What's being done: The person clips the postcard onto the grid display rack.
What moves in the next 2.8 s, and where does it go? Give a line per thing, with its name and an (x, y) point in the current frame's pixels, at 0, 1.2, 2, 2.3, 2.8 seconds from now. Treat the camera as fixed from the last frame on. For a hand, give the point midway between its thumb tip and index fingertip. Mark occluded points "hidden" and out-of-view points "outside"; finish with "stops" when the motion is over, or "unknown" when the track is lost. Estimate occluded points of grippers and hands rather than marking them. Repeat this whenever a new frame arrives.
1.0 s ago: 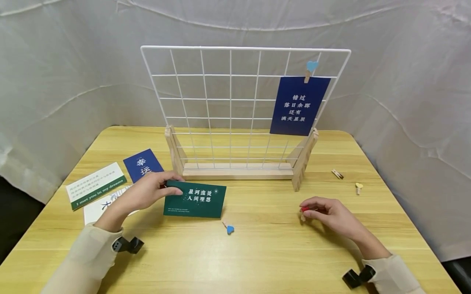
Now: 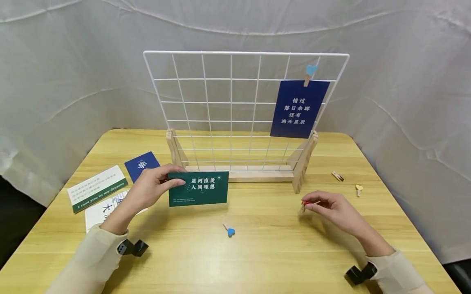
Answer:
dark green postcard: (198, 189) (209, 167) (219, 147) (221, 141) (224, 131)
red heart clothespin: (303, 206) (297, 179) (291, 161) (289, 151) (285, 131)
left hand: (186, 178) (195, 156) (203, 137) (206, 130) (209, 119)
right hand: (307, 202) (301, 176) (295, 159) (294, 149) (289, 130)

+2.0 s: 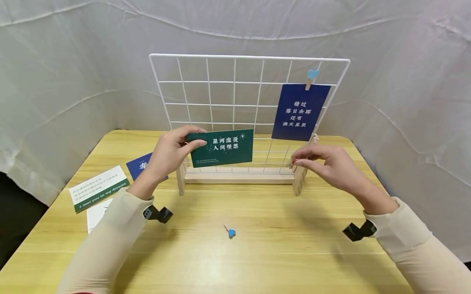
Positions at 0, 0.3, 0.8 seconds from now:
dark green postcard: (221, 149) (223, 142) (227, 133)
red heart clothespin: (292, 163) (290, 153) (287, 133)
left hand: (206, 138) (208, 131) (212, 121)
right hand: (296, 161) (295, 151) (291, 132)

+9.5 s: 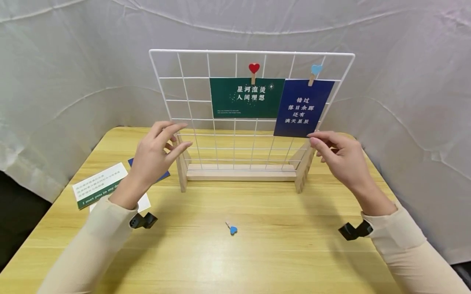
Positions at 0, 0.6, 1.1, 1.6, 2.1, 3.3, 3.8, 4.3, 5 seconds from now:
white postcard with large characters: (140, 204) (140, 204) (140, 204) (140, 204) (140, 204) (121, 206) stops
left hand: (190, 136) (179, 149) (168, 159) (151, 163) (145, 171) (140, 192) (138, 195) stops
right hand: (312, 139) (295, 159) (275, 177) (257, 191) (243, 205) (233, 221) (232, 224) stops

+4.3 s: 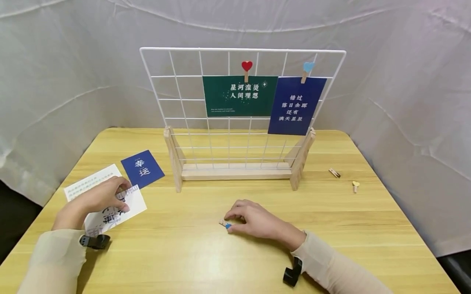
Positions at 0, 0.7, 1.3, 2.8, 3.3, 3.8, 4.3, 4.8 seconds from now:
white postcard with large characters: (115, 210) (115, 210) (114, 210) (117, 204) (119, 202) (122, 199) (125, 197) (126, 194)
blue heart clothespin: (227, 225) (227, 225) (228, 225) (230, 217) (230, 215) (231, 212) (232, 203) (229, 193)
left hand: (133, 197) (133, 199) (132, 200) (133, 183) (135, 179) (137, 177) (138, 175) (138, 171)
right hand: (227, 225) (230, 225) (230, 225) (232, 215) (231, 213) (232, 210) (233, 201) (229, 190)

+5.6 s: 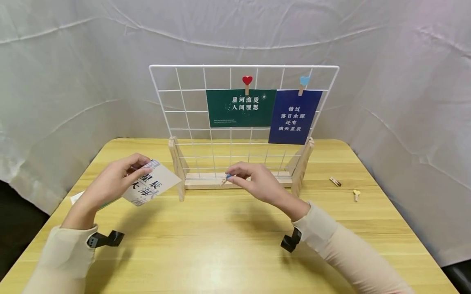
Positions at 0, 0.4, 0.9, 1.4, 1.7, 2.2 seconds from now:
white postcard with large characters: (150, 183) (156, 178) (161, 171) (167, 163) (169, 157) (176, 145)
blue heart clothespin: (226, 178) (223, 170) (220, 157) (218, 144) (216, 137) (210, 123)
left hand: (153, 169) (157, 165) (161, 157) (165, 148) (166, 141) (168, 128)
right hand: (228, 177) (226, 168) (223, 155) (220, 142) (219, 134) (213, 121)

